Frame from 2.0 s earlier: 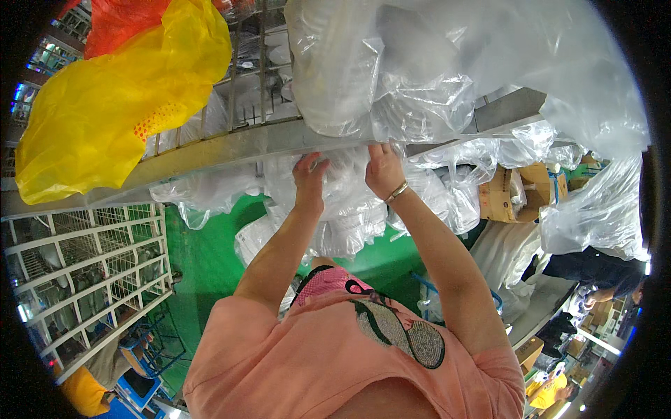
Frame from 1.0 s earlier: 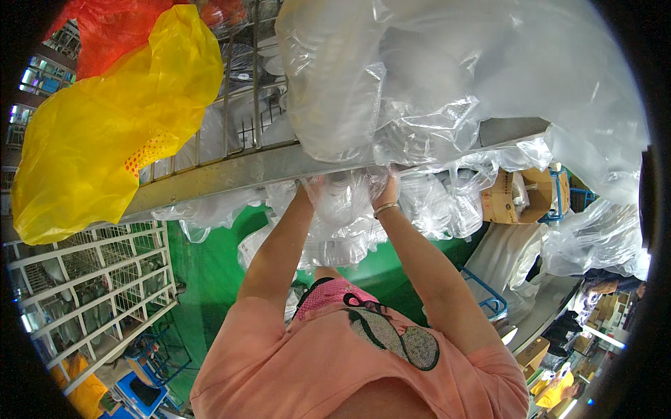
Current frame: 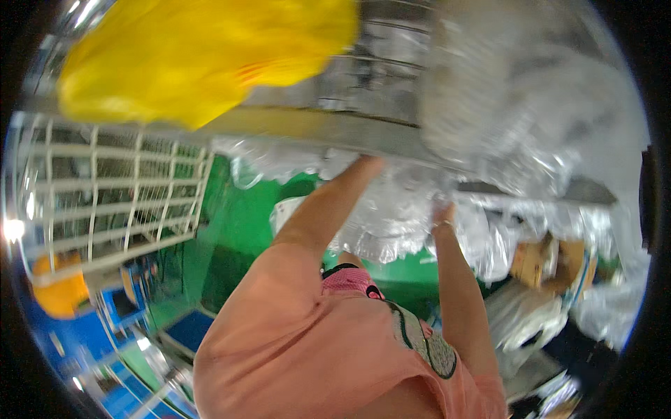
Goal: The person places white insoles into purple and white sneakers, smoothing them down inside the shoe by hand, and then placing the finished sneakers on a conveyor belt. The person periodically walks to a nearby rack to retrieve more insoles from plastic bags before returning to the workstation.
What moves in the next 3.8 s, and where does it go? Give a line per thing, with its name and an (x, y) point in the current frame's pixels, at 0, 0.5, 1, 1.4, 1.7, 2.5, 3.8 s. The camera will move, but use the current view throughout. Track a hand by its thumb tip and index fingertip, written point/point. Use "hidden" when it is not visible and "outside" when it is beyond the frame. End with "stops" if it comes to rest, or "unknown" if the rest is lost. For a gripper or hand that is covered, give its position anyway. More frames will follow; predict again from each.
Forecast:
clear plastic bag: (398, 199) (398, 197) (414, 192) (414, 192) hidden hidden hidden
stack of white insoles: hidden hidden (372, 183) (382, 273) (460, 341) outside outside
stack of white insoles: hidden hidden (424, 219) (448, 355) outside outside outside
left hand: (397, 124)/(399, 123) (414, 130)/(414, 130) (367, 161)/(378, 164) (355, 283)/(367, 265) (430, 352)/(445, 339) outside outside
right hand: (437, 195)/(446, 193) (428, 178)/(437, 159) (441, 216)/(430, 207) (433, 367)/(433, 346) (402, 416)/(412, 399) outside outside

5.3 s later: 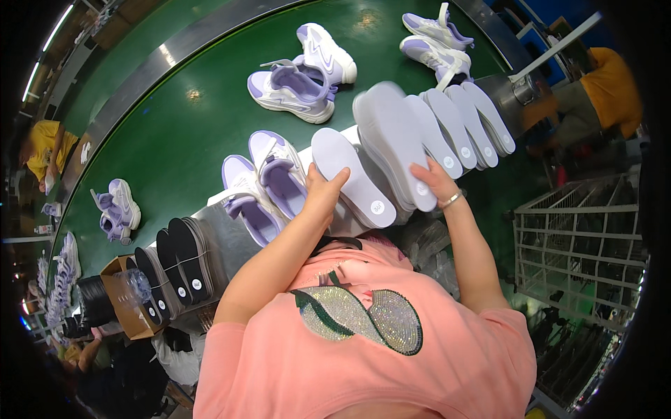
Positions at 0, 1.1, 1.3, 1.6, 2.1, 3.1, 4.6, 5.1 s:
stack of white insoles: (351, 178) (367, 168) stops
stack of white insoles: (396, 147) (411, 148) stops
purple and white sneaker: (250, 199) (257, 201) (264, 200) (263, 198) (262, 197) (259, 201) (229, 206) (229, 206)
purple and white sneaker: (281, 173) (281, 173) (281, 173) (281, 173) (281, 173) (281, 173) (295, 177) (305, 192)
white insole: hidden (360, 142) (286, 199) (267, 210) (269, 216) hidden hidden hidden
white insole: hidden hidden hidden hidden hidden hidden (260, 227) (281, 227)
left hand: (346, 170)/(315, 162) (238, 206)/(230, 201) (249, 179)/(250, 182) (245, 173)/(253, 186) (262, 192)/(253, 177) (260, 202)/(254, 183) (293, 169)/(283, 163) (296, 177)/(288, 170)
right hand: (411, 168)/(401, 163) (360, 173)/(372, 159) (318, 219)/(324, 213) (280, 224)/(283, 223) (282, 231)/(287, 226) (291, 246)/(296, 237) (319, 226)/(331, 225) (329, 220)/(340, 219)

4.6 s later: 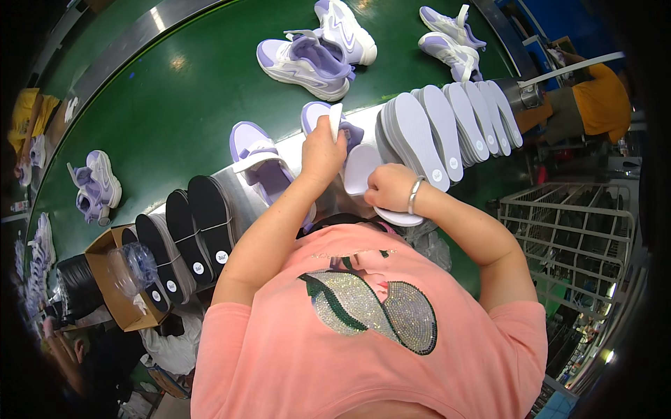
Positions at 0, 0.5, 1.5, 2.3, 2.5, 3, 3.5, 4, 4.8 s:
purple and white sneaker: (264, 168) (264, 168) (264, 168) (264, 168) (265, 164) (231, 126) (151, 122) stops
purple and white sneaker: (341, 141) (351, 158) (350, 156) (351, 156) (337, 157) (283, 133) (182, 99) stops
purple and white sneaker: (304, 67) (304, 67) (304, 67) (304, 67) (304, 67) (304, 67) (304, 67) (277, 63) (330, 125)
purple and white sneaker: (346, 31) (346, 31) (346, 31) (346, 31) (346, 31) (346, 31) (346, 31) (316, 30) (359, 110)
white insole: (372, 183) (376, 187) hidden (360, 176) (360, 176) hidden hidden hidden hidden
left hand: (343, 132)/(331, 125) (346, 141)/(337, 133) (346, 141)/(336, 134) (348, 144)/(331, 130) (318, 178)/(284, 148) (249, 131)/(223, 108) (261, 85)/(248, 70) (306, 104)/(300, 97) (309, 151)/(292, 138)
right hand: (373, 192)/(381, 192) (376, 188)/(384, 187) (371, 183)/(369, 178) (386, 201)/(381, 194) (362, 208)/(360, 198) (580, 339)/(525, 357) (563, 214)/(531, 237) (331, 75)/(318, 66) (418, 144)/(428, 131)

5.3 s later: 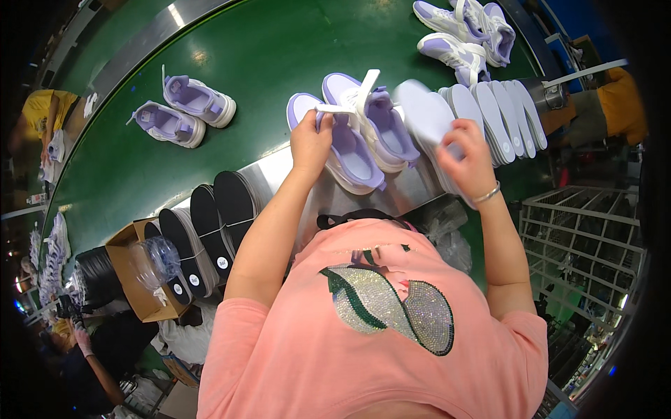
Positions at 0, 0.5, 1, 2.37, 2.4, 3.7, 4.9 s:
purple and white sneaker: (338, 144) (330, 139) (339, 140) (355, 142) (356, 142) (380, 118) (380, 118)
purple and white sneaker: (371, 120) (371, 120) (371, 120) (371, 120) (371, 120) (371, 120) (408, 125)
white insole: (432, 124) (352, 151) hidden hidden hidden (382, 137) (382, 137)
left hand: (329, 115)/(324, 122) (334, 136)/(322, 117) (338, 145)/(330, 123) (342, 115)/(352, 123) (340, 114)/(352, 123) (230, 160)/(199, 147) (416, 110)/(404, 104)
right hand: (439, 152)/(448, 146) (363, 172)/(365, 162) (359, 166)/(357, 162) (363, 137)/(355, 124) (363, 133)/(356, 121) (442, 146)/(445, 131) (456, 177)/(459, 168)

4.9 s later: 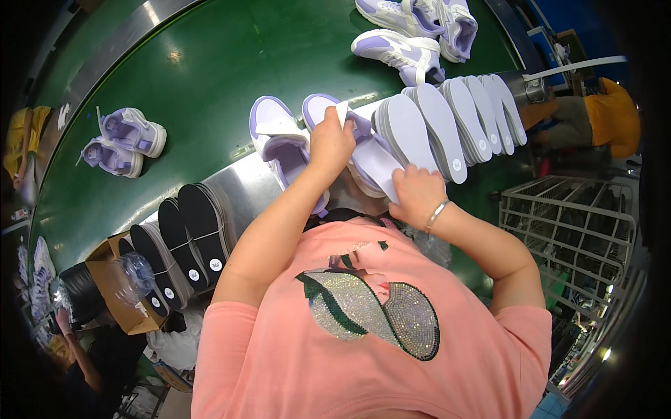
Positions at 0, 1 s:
right hand: (397, 196)/(401, 185) (367, 162)/(369, 163)

